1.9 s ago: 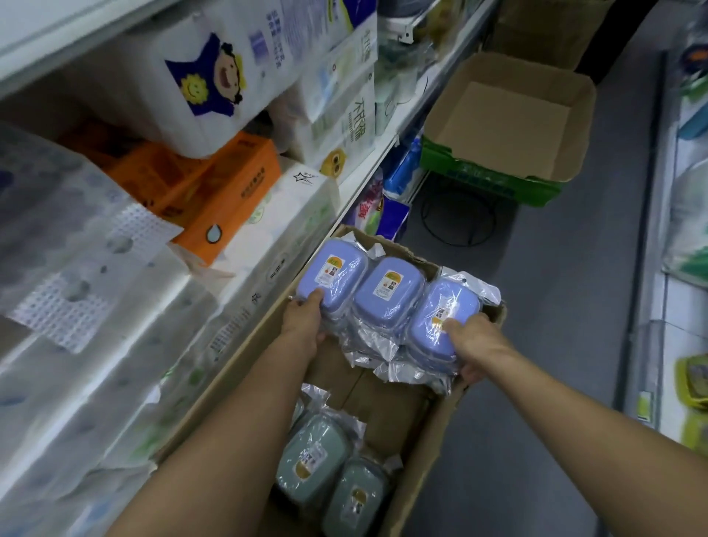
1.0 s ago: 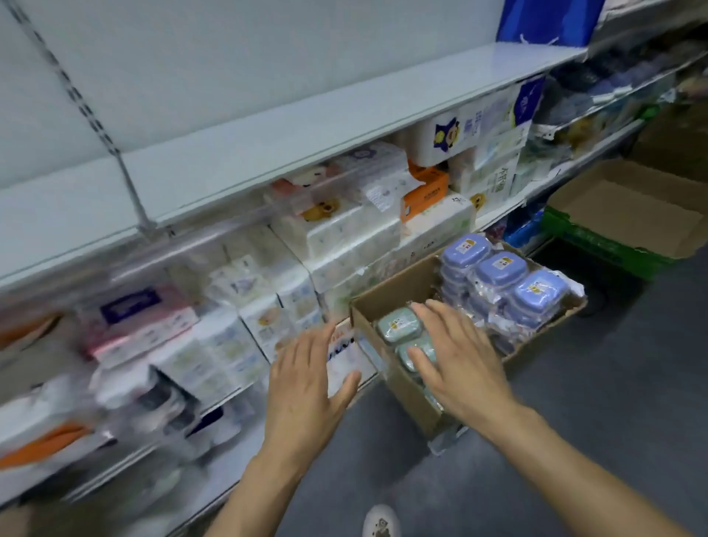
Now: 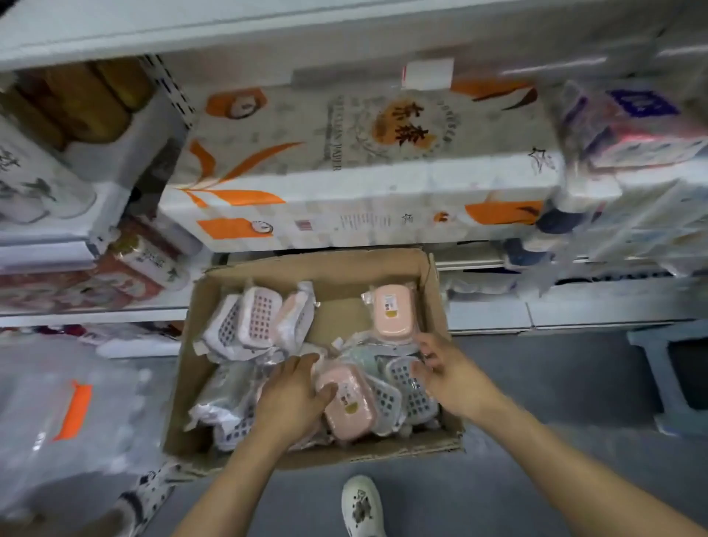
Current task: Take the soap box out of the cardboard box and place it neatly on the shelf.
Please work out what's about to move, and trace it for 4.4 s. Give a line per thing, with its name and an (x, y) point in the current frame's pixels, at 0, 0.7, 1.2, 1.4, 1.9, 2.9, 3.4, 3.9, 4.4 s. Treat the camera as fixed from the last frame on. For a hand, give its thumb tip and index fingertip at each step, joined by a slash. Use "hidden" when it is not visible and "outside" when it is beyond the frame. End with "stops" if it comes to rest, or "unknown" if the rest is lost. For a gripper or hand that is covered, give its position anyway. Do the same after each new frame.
green wrapped soap box: (363, 360) (365, 362) (341, 322) (378, 320) (704, 336) outside outside outside outside
green wrapped soap box: (412, 387) (400, 387) (399, 335) (445, 308) outside outside outside outside outside
left hand: (334, 382)/(318, 352) (350, 357)/(352, 350) (357, 330)/(341, 309) (386, 314)/(371, 302) outside/(697, 320) outside outside outside outside
right hand: (411, 365)/(408, 338) (386, 378)/(389, 372) (400, 338)/(413, 319) (444, 317)/(466, 295) outside outside outside outside outside

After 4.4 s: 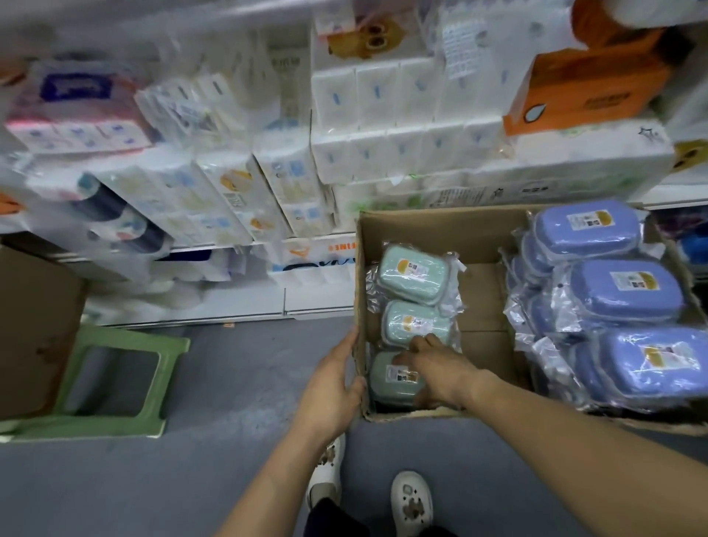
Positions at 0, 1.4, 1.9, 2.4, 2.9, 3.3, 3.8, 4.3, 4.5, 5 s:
purple soap box with white slotted base: hidden hidden hidden outside (12, 314) outside outside outside outside outside
left hand: (361, 375)/(363, 322) outside outside outside outside outside outside outside outside outside
right hand: (414, 399)/(393, 354) outside outside outside (14, 321)/(31, 324) outside/(9, 322) outside outside outside/(8, 339) outside

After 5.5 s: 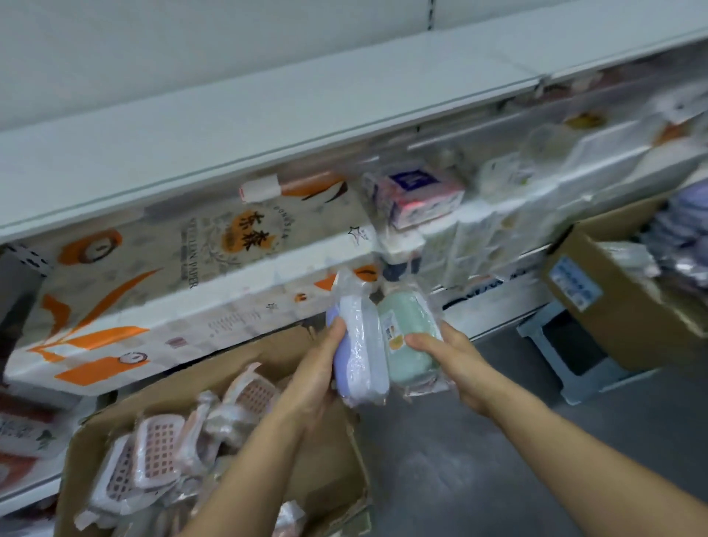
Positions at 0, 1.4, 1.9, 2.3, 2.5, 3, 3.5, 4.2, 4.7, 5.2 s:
green wrapped soap box: (407, 335) (676, 279) (683, 266) (683, 266) (683, 266) (683, 266) (683, 266) hidden hidden hidden
purple soap box with white slotted base: (357, 347) (643, 231) outside outside outside outside outside hidden hidden hidden
pink wrapped soap box: (216, 528) (216, 528) (216, 528) (216, 528) (216, 528) (216, 528) (216, 528) (216, 528) (217, 517) (244, 485)
pink wrapped soap box: hidden hidden hidden hidden hidden hidden hidden hidden (248, 524) (226, 499)
left hand: (342, 322)/(365, 325) (652, 206)/(624, 216) outside/(691, 190) outside outside outside (702, 243)/(631, 220) (343, 493)/(279, 474) (198, 521)/(166, 512) (242, 501)/(240, 487)
right hand: (405, 340)/(407, 325) (669, 275)/(656, 272) outside outside outside outside outside/(700, 184) (370, 411)/(336, 376) (255, 535)/(254, 502) (282, 451)/(277, 447)

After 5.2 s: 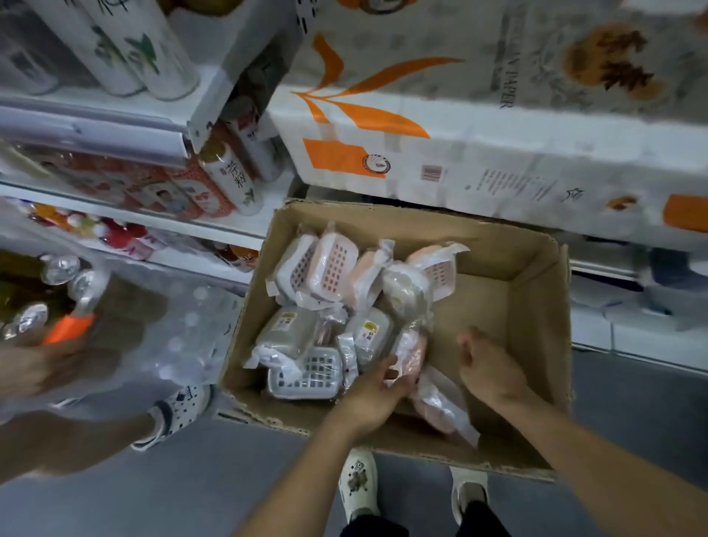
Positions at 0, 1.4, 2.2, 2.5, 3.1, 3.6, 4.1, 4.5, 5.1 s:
grey wrapped soap box: (287, 337) (413, 360) (410, 350) stops
grey wrapped soap box: (295, 267) (296, 265) (335, 277) (358, 271) (300, 292) stops
pink wrapped soap box: (332, 266) (332, 266) (332, 266) (332, 266) (332, 266) (332, 266) (373, 282) (350, 342) (320, 263)
pink wrapped soap box: (366, 278) (366, 278) (410, 263) (425, 262) (420, 274) (416, 284) stops
pink wrapped soap box: hidden (300, 336) (300, 336) (300, 336) (300, 336) (317, 353) (316, 359) (280, 305) (309, 329)
grey wrapped soap box: hidden hidden (374, 286) (395, 287) (304, 373) stops
left hand: (415, 376)/(403, 356) (324, 287)/(273, 274) (331, 294)/(318, 282) (375, 289)/(357, 281) (362, 292)/(360, 290) (345, 350)/(331, 335) (337, 358)/(313, 334) (298, 318)/(276, 287) (317, 320)/(312, 306)
right hand: (462, 354)/(457, 347) (411, 332)/(424, 310) (403, 290)/(414, 278) (436, 296)/(436, 286) (453, 303)/(446, 297) (413, 310)/(426, 281) (375, 307)/(372, 262) (373, 361)/(347, 331) (345, 259)/(357, 252)

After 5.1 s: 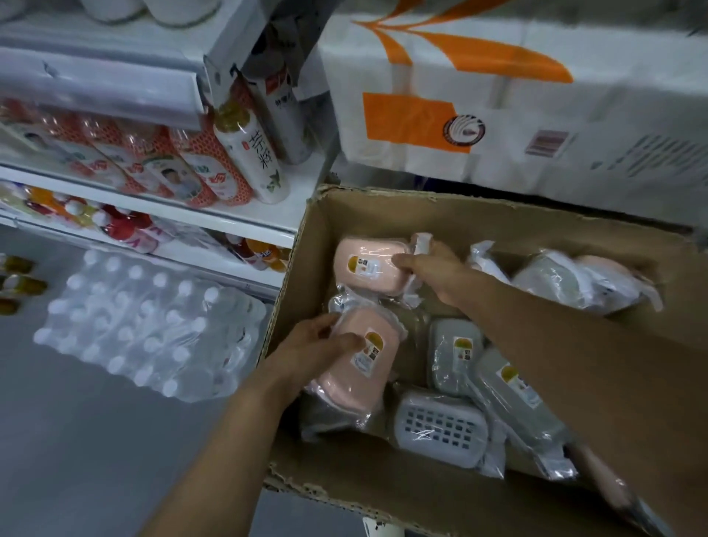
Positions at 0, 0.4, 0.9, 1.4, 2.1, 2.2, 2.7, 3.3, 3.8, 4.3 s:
grey wrapped soap box: (345, 303) (345, 303) (358, 324) (363, 337) (373, 329) (361, 332) (361, 343) hidden hidden hidden
pink wrapped soap box: (373, 266) (373, 292) stops
pink wrapped soap box: (361, 357) (372, 382) (392, 252) (373, 269) stops
grey wrapped soap box: (326, 415) (326, 415) (326, 415) (326, 415) (326, 415) (326, 415) (327, 439) (336, 355) (360, 347) (360, 347)
grey wrapped soap box: (441, 431) (441, 431) (441, 431) (441, 431) (441, 431) (441, 431) (441, 431) (441, 431) (438, 444) (457, 392)
left hand: (366, 341)/(354, 320) (376, 359)/(380, 337) (359, 319)/(325, 304) (362, 338)/(352, 335) (296, 349)/(264, 309) (295, 346)/(270, 306) (275, 355)/(271, 307) (271, 354)/(270, 307) (294, 356)/(270, 309) (439, 423)/(404, 321)
right hand: (393, 261)/(406, 251) (415, 375)/(354, 311) (398, 290)/(413, 220) (391, 279)/(394, 232) (406, 319)/(399, 329) (395, 326)/(388, 336) (338, 445)/(352, 375) (361, 368)/(354, 301) (440, 402)/(427, 381) (455, 369)/(444, 346)

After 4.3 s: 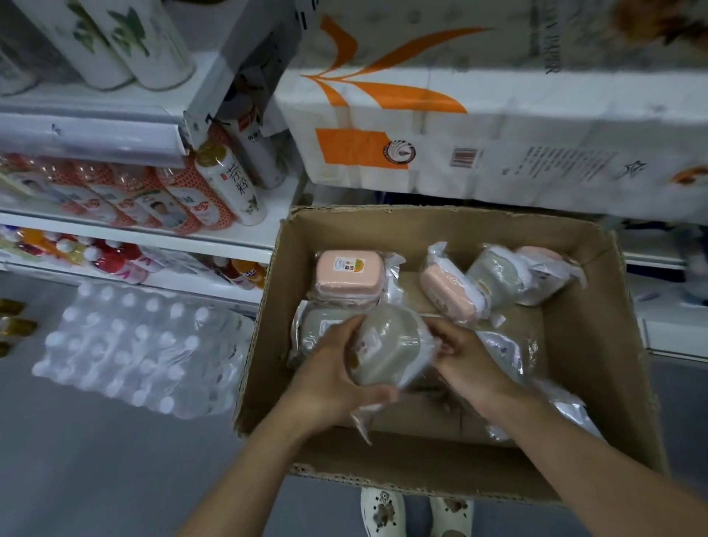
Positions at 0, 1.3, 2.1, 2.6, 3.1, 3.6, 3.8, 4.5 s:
grey wrapped soap box: hidden (407, 315) (448, 341) (453, 353) (479, 363) stops
grey wrapped soap box: hidden hidden (352, 408) (353, 413) (358, 417) (409, 377) (497, 338) (484, 368)
grey wrapped soap box: (323, 328) hidden (353, 389) (352, 395) (360, 400) (422, 355) (520, 317) (504, 349)
grey wrapped soap box: (389, 347) (343, 317) (356, 369) (354, 377) (359, 381) (415, 332) (506, 297) (497, 326)
left hand: (400, 393)/(369, 313) (345, 348)/(336, 292) (361, 368)/(358, 336) (365, 362)/(325, 334) (363, 367)/(335, 364) (425, 350)/(398, 311) (506, 310)/(474, 283) (512, 309)/(466, 305)
right hand: (415, 349)/(403, 330) (396, 341)/(424, 290) (439, 373)/(456, 309) (431, 369)/(446, 313) (361, 359)/(374, 383) (437, 326)/(428, 316) (537, 297)/(515, 291) (515, 316)/(483, 341)

